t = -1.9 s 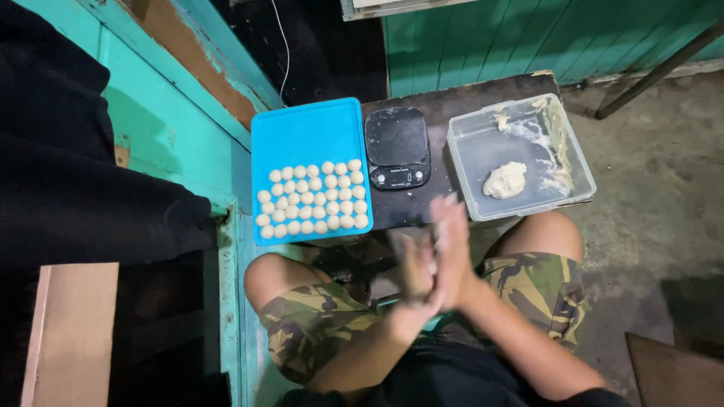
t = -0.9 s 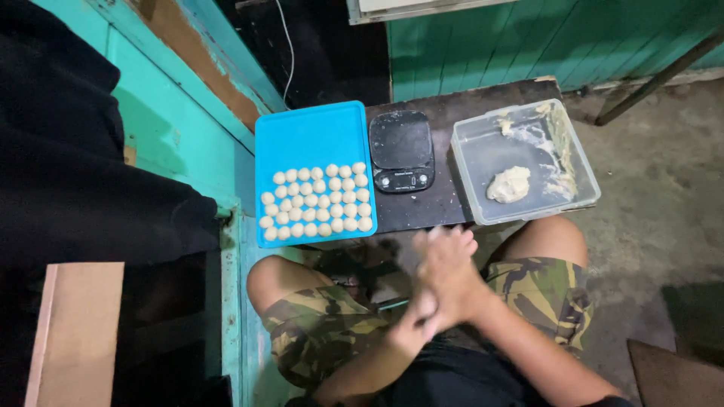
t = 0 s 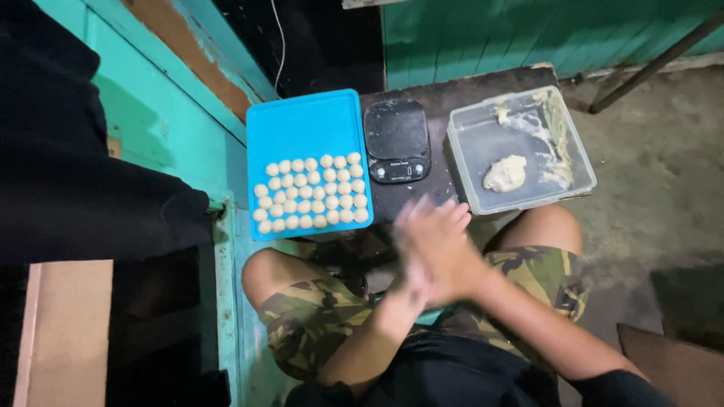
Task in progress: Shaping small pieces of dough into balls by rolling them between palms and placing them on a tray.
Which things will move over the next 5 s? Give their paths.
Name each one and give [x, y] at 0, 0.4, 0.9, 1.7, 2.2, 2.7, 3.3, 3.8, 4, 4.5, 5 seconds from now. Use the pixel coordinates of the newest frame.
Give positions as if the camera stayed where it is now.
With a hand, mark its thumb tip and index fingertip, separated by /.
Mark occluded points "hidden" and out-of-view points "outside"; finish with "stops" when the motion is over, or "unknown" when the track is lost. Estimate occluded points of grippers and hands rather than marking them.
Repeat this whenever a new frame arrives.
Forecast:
small dough ball: hidden hidden hidden [430, 255] [323, 141] [353, 144] stops
large dough lump: [505, 174] [505, 174] [505, 174] [505, 174] [505, 174] [505, 174] [505, 174] [502, 173] [499, 176] [501, 161] [493, 160]
left hand: [422, 208]/[448, 201] [442, 238]/[458, 216] [420, 219]/[449, 206] [406, 221]/[421, 229] [289, 119]/[322, 119] [332, 121]/[341, 117] [449, 177]/[450, 182] [514, 216]/[498, 205] [510, 205]/[491, 209] stops
right hand: [416, 308]/[411, 246] [429, 336]/[408, 269] [420, 347]/[407, 279] [427, 302]/[420, 222] [483, 231]/[507, 182] [481, 223]/[505, 182] [508, 195]/[516, 184] [519, 191]/[505, 151] [506, 191]/[505, 166] [505, 167]/[513, 149] [515, 144]/[511, 114]

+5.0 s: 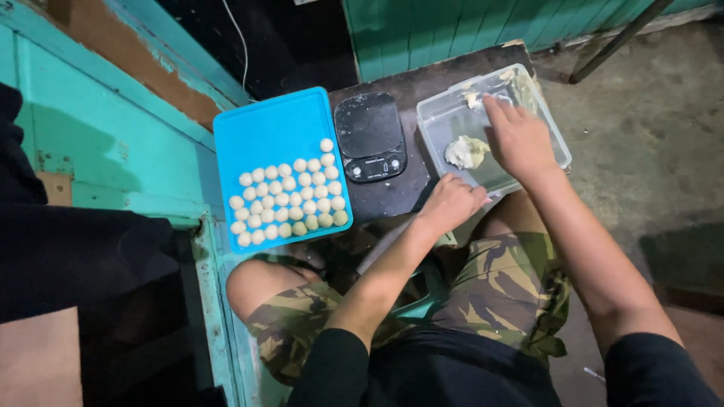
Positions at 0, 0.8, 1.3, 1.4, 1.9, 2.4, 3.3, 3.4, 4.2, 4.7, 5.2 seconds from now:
large dough lump: [466, 153] [456, 159] [456, 167] [456, 171] [461, 129] [456, 139] [467, 142] [470, 145] [496, 141] [463, 150] [463, 150]
small dough piece: hidden hidden hidden hidden hidden hidden hidden hidden hidden [414, 167] [367, 130]
left hand: [489, 196]/[474, 201] [486, 197]/[470, 201] [486, 198]/[471, 201] [487, 197]/[473, 201] [486, 196]/[471, 202] [486, 199]/[472, 202] [467, 152]/[456, 129] [466, 153]/[456, 130] [475, 137]/[480, 123] [412, 171]/[409, 171] [365, 131]/[358, 123]
right hand: [487, 134]/[480, 104] [457, 170]/[454, 148] [453, 176]/[458, 155] [458, 179]/[457, 161] [467, 156]/[463, 147] [456, 174]/[451, 149] [472, 152]/[480, 148] [476, 156]/[484, 153] [547, 159]/[520, 144] [476, 193]/[496, 162] [491, 177]/[513, 154]

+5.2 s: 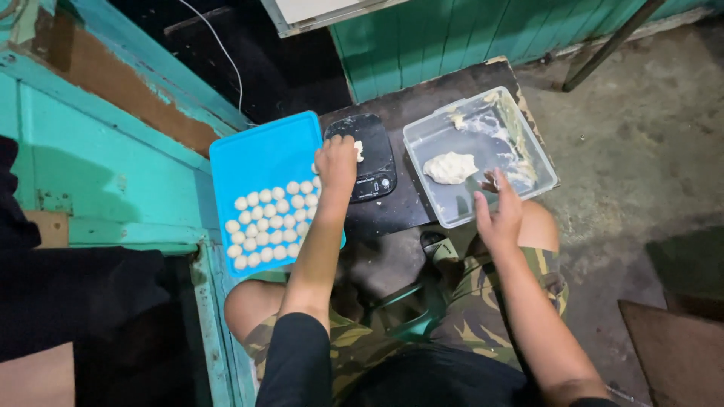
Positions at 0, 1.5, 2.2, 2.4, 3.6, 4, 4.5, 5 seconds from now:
small dough piece: [356, 150] [341, 153] [341, 153] [341, 153] [341, 153] [344, 151] stops
left hand: [355, 152]/[347, 144] [389, 156]/[386, 162] [472, 191]/[458, 153] [470, 193]/[457, 154] [380, 155]/[369, 150] [344, 158]/[337, 152] [360, 159]/[342, 159] [335, 137]/[327, 124]
right hand: [478, 194]/[497, 170] [473, 189]/[476, 182] [463, 166]/[470, 161] [464, 165]/[473, 163] [467, 184]/[503, 147] [459, 185]/[493, 150] stops

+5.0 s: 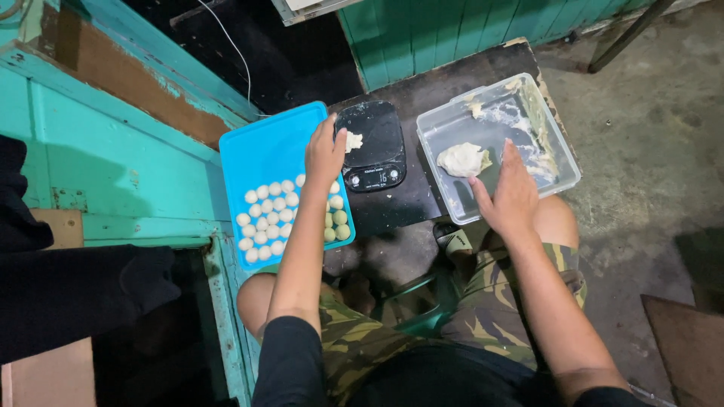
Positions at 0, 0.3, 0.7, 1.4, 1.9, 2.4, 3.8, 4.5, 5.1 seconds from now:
small dough piece: [352, 141] [352, 141] [352, 141] [352, 141] [352, 141] [352, 141] [352, 141] [366, 149] [361, 150]
black digital kitchen scale: [370, 146] [371, 146] [374, 145] [381, 144] [385, 151] stops
left hand: [342, 127]/[334, 114] [352, 106]/[333, 108] [352, 116]/[339, 120] [349, 105]/[336, 100] [391, 99]/[377, 101] [470, 170]/[471, 135] [460, 167]/[459, 166] [365, 142]/[362, 134] [411, 278]/[407, 277]
right hand: [470, 179]/[508, 143] [470, 180]/[507, 143] [469, 180]/[507, 142] [468, 180]/[506, 142] [466, 179]/[499, 143] [488, 179]/[497, 153] [469, 189]/[478, 161] [477, 179]/[504, 151] [477, 178]/[490, 168]

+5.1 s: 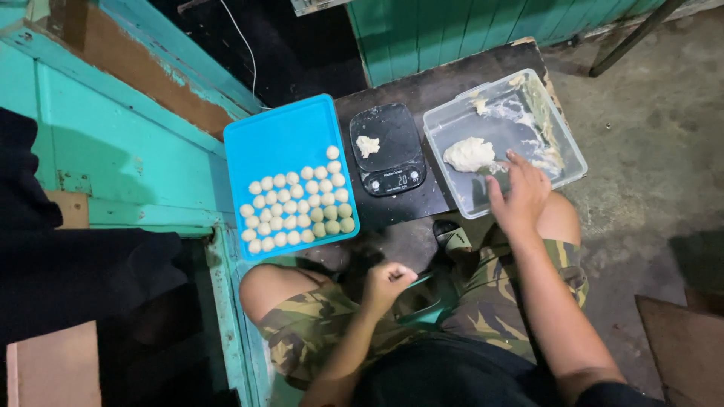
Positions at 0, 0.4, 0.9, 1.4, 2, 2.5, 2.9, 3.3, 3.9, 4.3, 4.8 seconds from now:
left hand: [417, 274]/[412, 273] [415, 264]/[416, 264] [418, 271]/[416, 259] [417, 270]/[415, 259] [417, 271]/[416, 260] [412, 270]/[414, 259] [412, 271]/[414, 260] [415, 273]/[417, 263] [413, 274]/[412, 264] [413, 274]/[413, 265] [460, 255]/[467, 246]
right hand: [485, 176]/[498, 166] [474, 157]/[478, 154] [477, 165]/[477, 152] [479, 171]/[484, 164] [433, 153]/[426, 152] [371, 155]/[379, 152] [360, 139]/[369, 119] [472, 153]/[481, 141] [487, 158]/[490, 153] [480, 163]/[491, 171] [480, 172]/[486, 177]

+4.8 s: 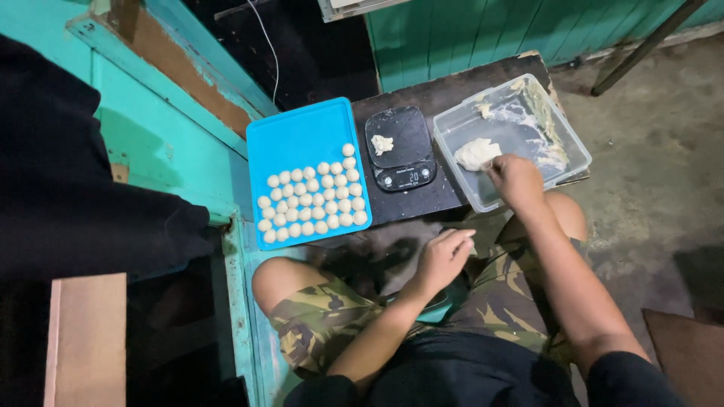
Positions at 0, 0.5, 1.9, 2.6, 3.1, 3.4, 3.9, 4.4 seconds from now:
small dough piece: [382, 145] [382, 145] [379, 143] hidden hidden hidden hidden [416, 281]
left hand: [470, 242]/[476, 233] [419, 194]/[420, 192] [387, 145]/[381, 122] [402, 168]/[416, 164] [442, 248]/[449, 226] [400, 317]/[417, 225] [403, 292]/[407, 257] [410, 274]/[401, 236]
right hand: [489, 168]/[494, 174] [487, 169]/[493, 176] [483, 166]/[487, 163] [486, 167]/[495, 146] [467, 253]/[458, 188] [449, 288]/[448, 206] [415, 335]/[408, 259] [463, 285]/[450, 222]

